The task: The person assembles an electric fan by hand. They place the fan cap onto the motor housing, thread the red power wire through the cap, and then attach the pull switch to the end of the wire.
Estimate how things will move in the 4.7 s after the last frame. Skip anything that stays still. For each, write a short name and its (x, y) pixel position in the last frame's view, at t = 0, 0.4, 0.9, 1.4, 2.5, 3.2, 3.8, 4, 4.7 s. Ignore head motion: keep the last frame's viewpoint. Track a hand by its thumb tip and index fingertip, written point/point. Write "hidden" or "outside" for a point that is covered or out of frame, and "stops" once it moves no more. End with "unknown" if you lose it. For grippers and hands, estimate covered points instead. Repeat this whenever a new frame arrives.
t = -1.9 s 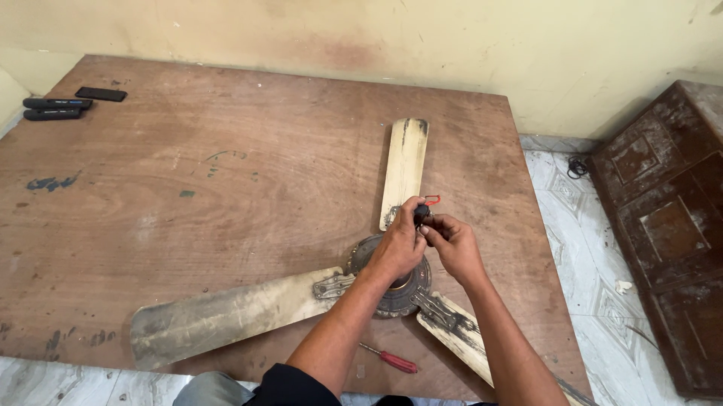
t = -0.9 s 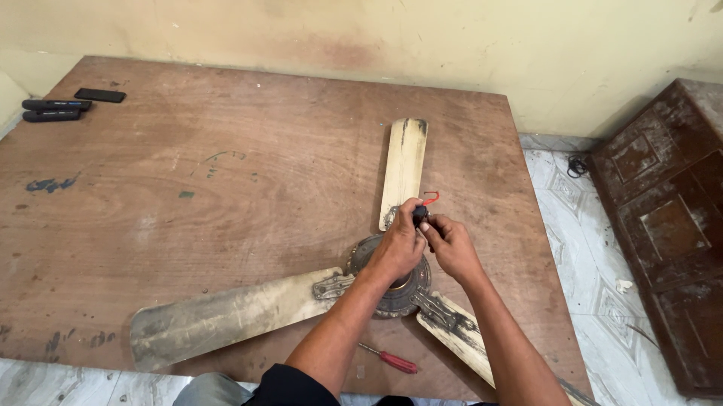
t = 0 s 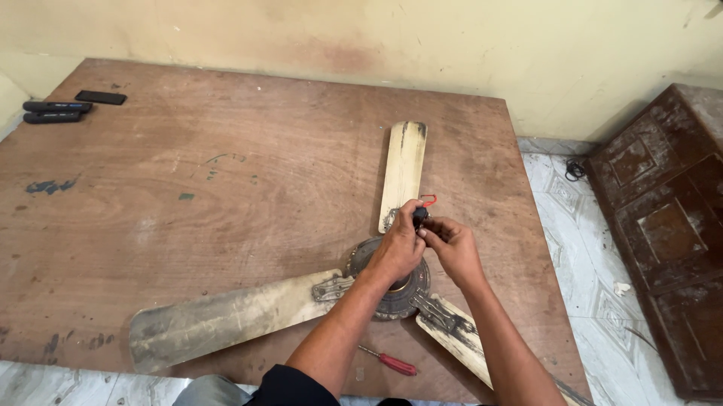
left hand: (419, 236)/(416, 199) (421, 236)/(416, 199) (421, 236)/(416, 199) (422, 236)/(415, 200) (409, 234)/(405, 184) (412, 203)/(404, 196) (412, 197)/(419, 186) stops

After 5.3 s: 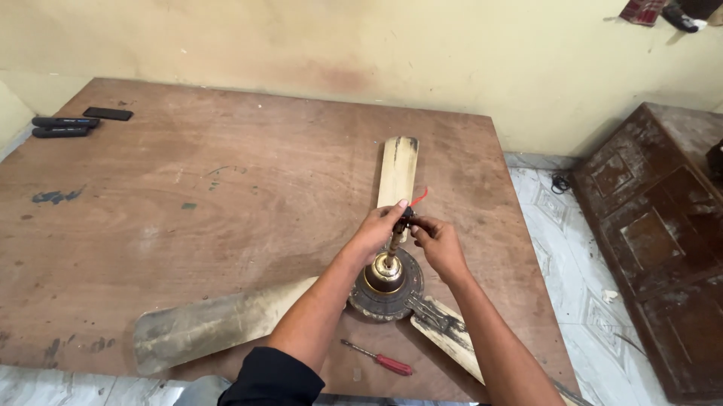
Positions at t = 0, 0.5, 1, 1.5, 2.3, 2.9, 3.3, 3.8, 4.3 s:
three-blade ceiling fan with downrod and red wire: (385, 281) (382, 280) (379, 279) (383, 280) (384, 278) (387, 271) (385, 272) (384, 267) (390, 266)
left hand: (403, 202)/(411, 219) (382, 209)/(400, 209) (398, 243)/(395, 235) (388, 283)/(371, 255) (298, 311)/(300, 318) (386, 356)/(386, 358) outside outside (341, 344)/(322, 315)
right hand: (413, 228)/(408, 220) (408, 208)/(409, 197) (407, 220)/(420, 202) (434, 302)/(448, 287) (565, 392)/(605, 392) outside outside outside (600, 392)/(618, 389)

